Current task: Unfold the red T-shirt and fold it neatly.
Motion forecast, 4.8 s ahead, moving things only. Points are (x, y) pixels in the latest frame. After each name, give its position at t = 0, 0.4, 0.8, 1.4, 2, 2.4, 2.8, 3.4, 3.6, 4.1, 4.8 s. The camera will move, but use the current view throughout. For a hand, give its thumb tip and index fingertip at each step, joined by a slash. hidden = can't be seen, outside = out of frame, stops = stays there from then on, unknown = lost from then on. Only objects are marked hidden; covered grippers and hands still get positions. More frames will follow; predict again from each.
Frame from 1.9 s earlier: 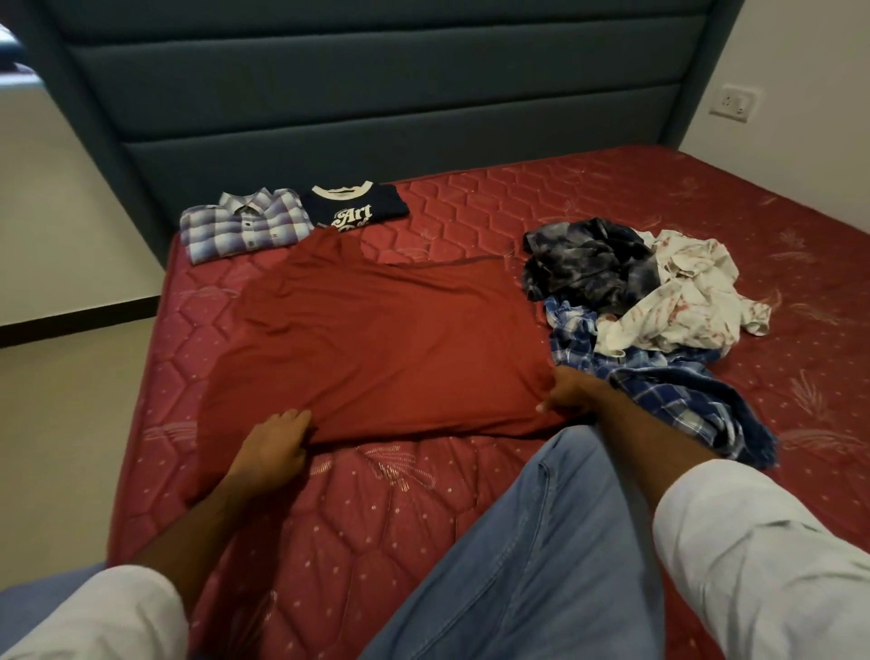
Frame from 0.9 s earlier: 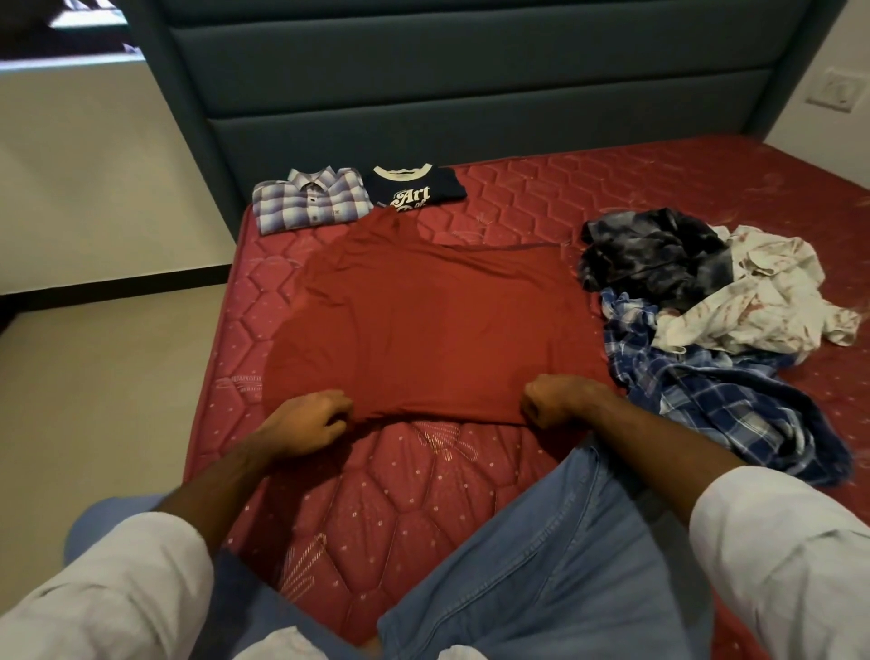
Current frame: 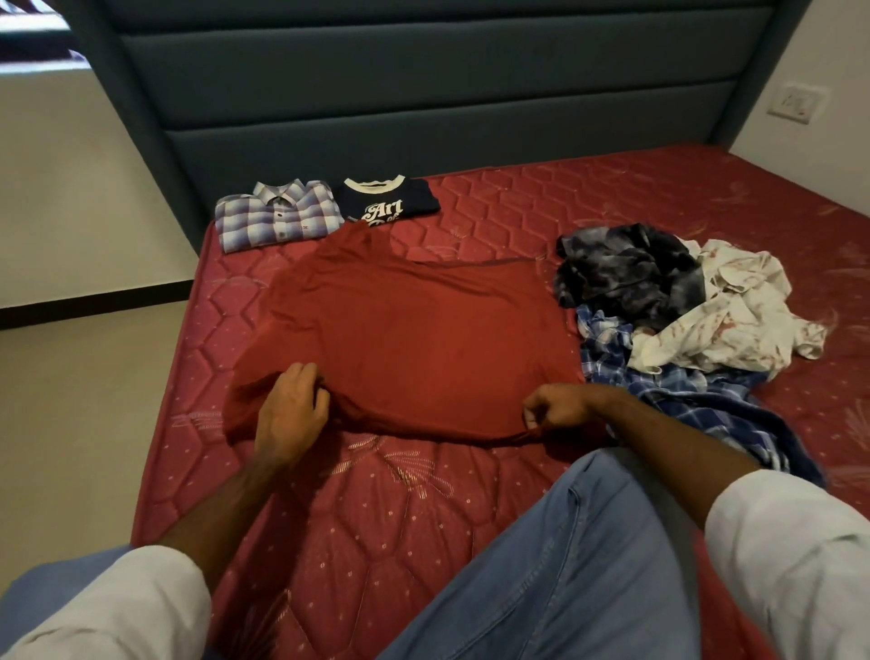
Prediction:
red T-shirt: (408, 347) (426, 312) (418, 315) (421, 313) (416, 314) (410, 311) (409, 312) (399, 313) (394, 320) (357, 381) (357, 382)
left hand: (318, 391)/(312, 392) (362, 305)/(354, 297) (357, 345)/(343, 323) (321, 324)/(306, 333) (281, 307)/(273, 316) (292, 339)/(282, 332) (270, 368)/(261, 361) (257, 354)/(242, 360) (252, 360)/(238, 361) (194, 447)/(186, 444) (204, 437)/(200, 417)
right hand: (554, 424)/(538, 434) (557, 345)/(547, 347) (554, 353)/(552, 350) (556, 351)/(549, 334) (553, 350)/(544, 331) (497, 379)/(493, 362) (491, 382)/(469, 357) (482, 374)/(435, 352) (491, 383)/(433, 361) (474, 461)/(417, 430) (284, 387)/(303, 361)

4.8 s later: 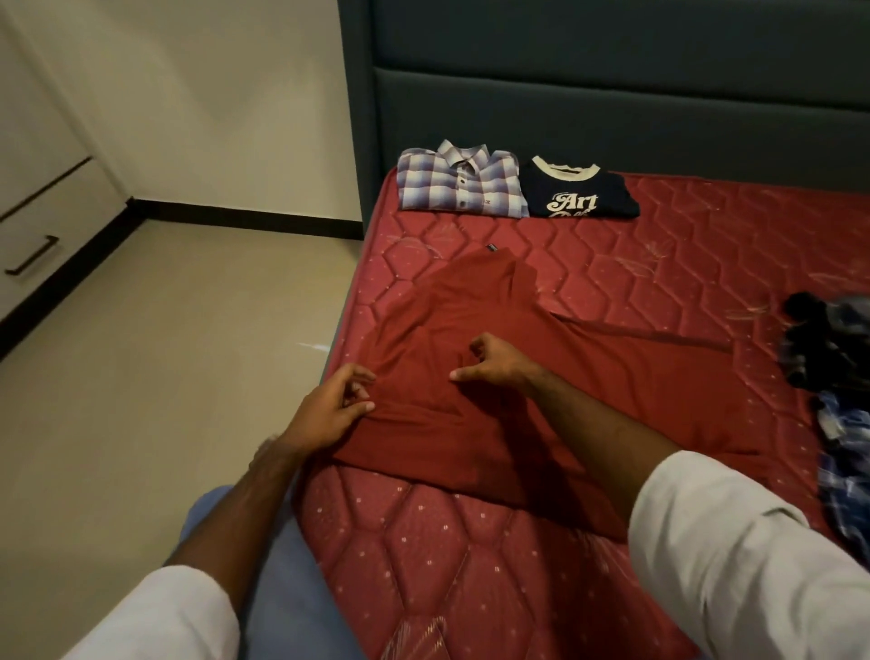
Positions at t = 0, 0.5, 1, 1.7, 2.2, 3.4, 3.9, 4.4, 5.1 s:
red T-shirt: (537, 401) (540, 406) (533, 398) (537, 403) (552, 406) (547, 414) (553, 421) (549, 412) (543, 434)
left hand: (370, 408)/(374, 387) (357, 408)/(384, 406) (378, 359)/(383, 399) (435, 399)/(431, 382) (457, 402)/(437, 387) (495, 313)/(543, 289) (505, 280)/(513, 271) (475, 295)/(481, 280) (448, 396)/(473, 393)
right hand: (454, 379)/(472, 353) (477, 344)/(459, 340) (454, 442)/(439, 412) (546, 439)/(561, 429) (679, 441)/(700, 446) (615, 334)/(631, 333) (653, 348)/(666, 338) (726, 355)/(709, 338) (727, 430)/(701, 389)

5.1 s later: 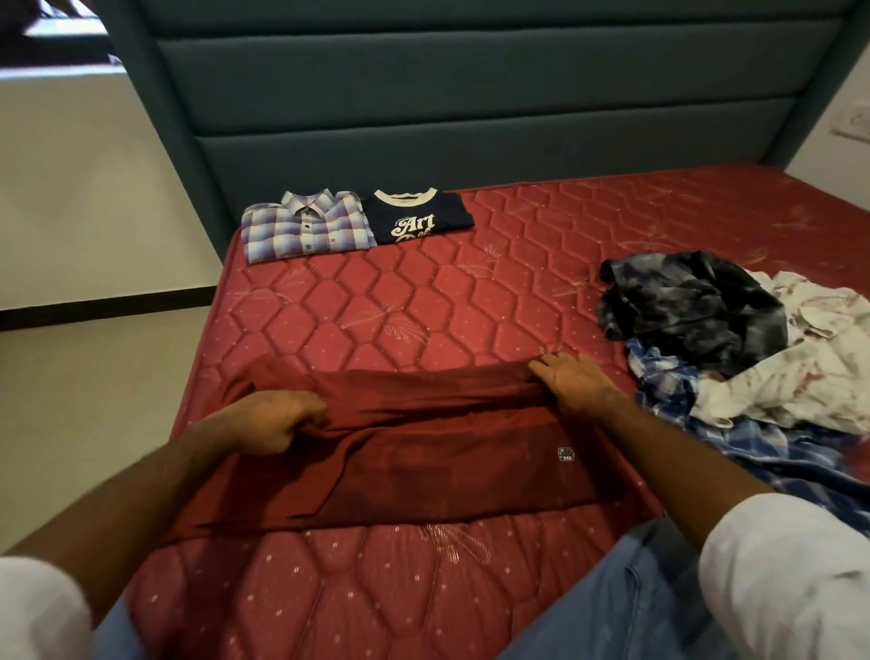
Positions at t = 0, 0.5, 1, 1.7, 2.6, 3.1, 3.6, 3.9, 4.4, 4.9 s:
left hand: (289, 437)/(315, 427) (344, 401)/(331, 389) (283, 430)/(286, 389) (255, 401)/(230, 380) (245, 396)/(258, 375) (265, 392)/(281, 360) (270, 390)/(267, 398) (251, 392)/(251, 406) (257, 413)/(224, 435) (241, 382)/(228, 375)
right hand: (557, 395)/(532, 365) (561, 361)/(570, 357) (552, 356)/(561, 350) (438, 407)/(435, 391) (344, 376)/(337, 388) (336, 418)/(339, 380) (355, 375)/(348, 383) (339, 374)/(325, 384) (352, 403)/(344, 398) (354, 395)/(351, 388)

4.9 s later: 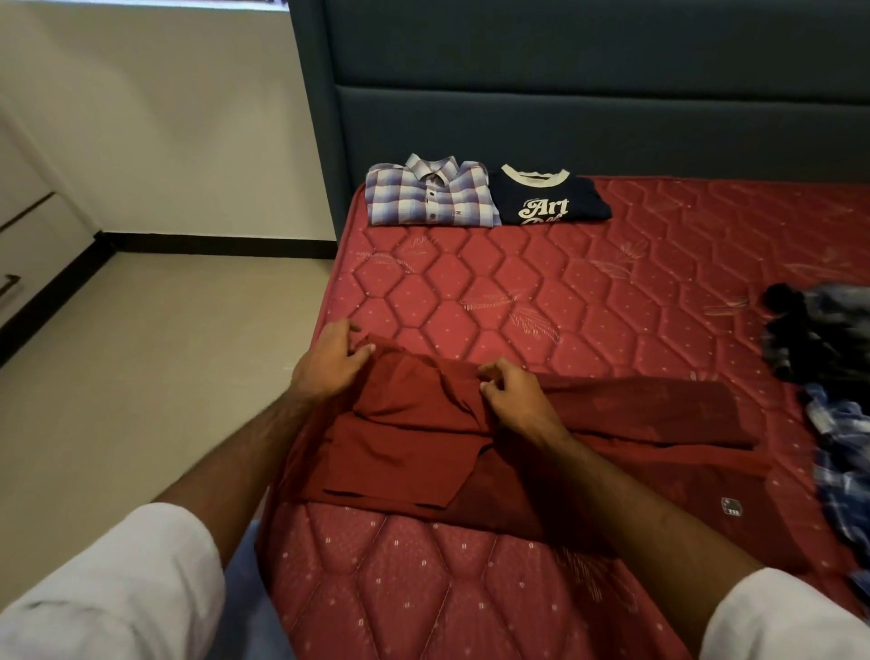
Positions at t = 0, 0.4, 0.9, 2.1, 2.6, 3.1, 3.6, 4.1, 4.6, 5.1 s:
left hand: (372, 348)/(359, 339) (363, 345)/(363, 340) (426, 363)/(433, 341) (546, 438)/(544, 417) (622, 426)/(606, 405) (684, 472)/(674, 428) (686, 473)/(680, 431) (684, 474)/(672, 440) (686, 475)/(688, 430) (777, 491)/(744, 440)
right hand: (484, 385)/(480, 376) (501, 373)/(509, 363) (521, 384)/(516, 355) (727, 466)/(704, 444) (775, 429)/(765, 417) (714, 438)/(738, 451) (730, 448)/(728, 441) (726, 451)/(727, 430) (725, 450)/(730, 448) (750, 448)/(749, 441)

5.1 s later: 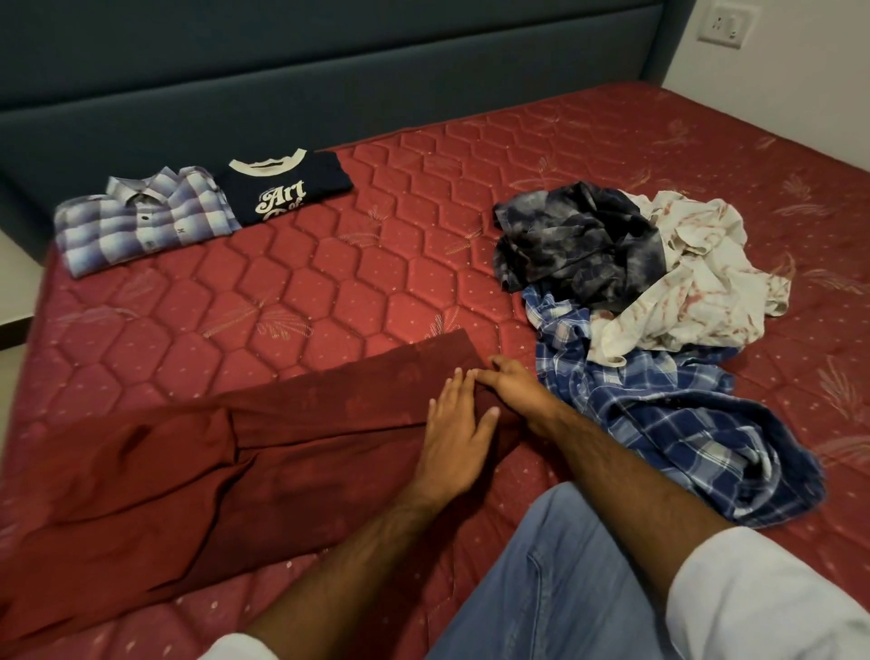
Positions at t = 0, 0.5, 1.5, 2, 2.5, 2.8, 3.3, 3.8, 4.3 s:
red T-shirt: (265, 469) (209, 494) (206, 492) (195, 496) (255, 473) (281, 466) (251, 464) (248, 471) (249, 417)
left hand: (489, 404)/(467, 367) (334, 394)/(372, 388) (273, 474)/(266, 413) (266, 476)/(261, 427) (337, 450)/(326, 407) (365, 457)/(359, 403) (182, 527)/(186, 462) (169, 501)/(152, 516) (225, 484)/(221, 431)
right hand: (473, 372)/(474, 365) (344, 384)/(348, 351) (345, 417)/(371, 402) (334, 421)/(350, 421) (368, 367)/(368, 360) (334, 362)/(339, 342) (161, 443)/(183, 407) (298, 423)/(323, 422) (216, 369)/(228, 351)

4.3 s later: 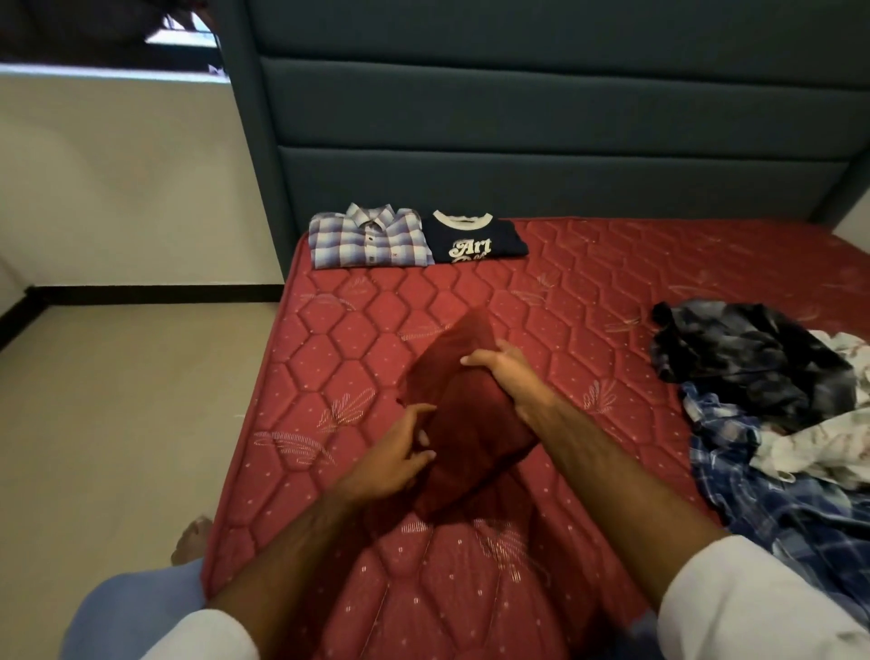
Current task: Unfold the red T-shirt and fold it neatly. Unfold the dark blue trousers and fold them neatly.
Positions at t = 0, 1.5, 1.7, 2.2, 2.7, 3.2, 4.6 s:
red T-shirt: (465, 408) (462, 478) (456, 421) (399, 233) (471, 219) (476, 227) (561, 231)
white shirt with red pattern: (822, 438) (822, 438) (822, 438) hidden hidden hidden outside
left hand: (430, 454)/(438, 412) (415, 440)/(414, 433) (409, 396)/(409, 386) (365, 224)/(358, 211) (445, 230)/(438, 226) (441, 235)/(433, 233) (756, 408)/(748, 389)
right hand: (460, 364)/(463, 354) (493, 458)/(491, 453) (486, 405)/(491, 394) (432, 226)/(434, 214) (499, 223)/(503, 225) (510, 229)/(512, 240) (833, 435)/outside

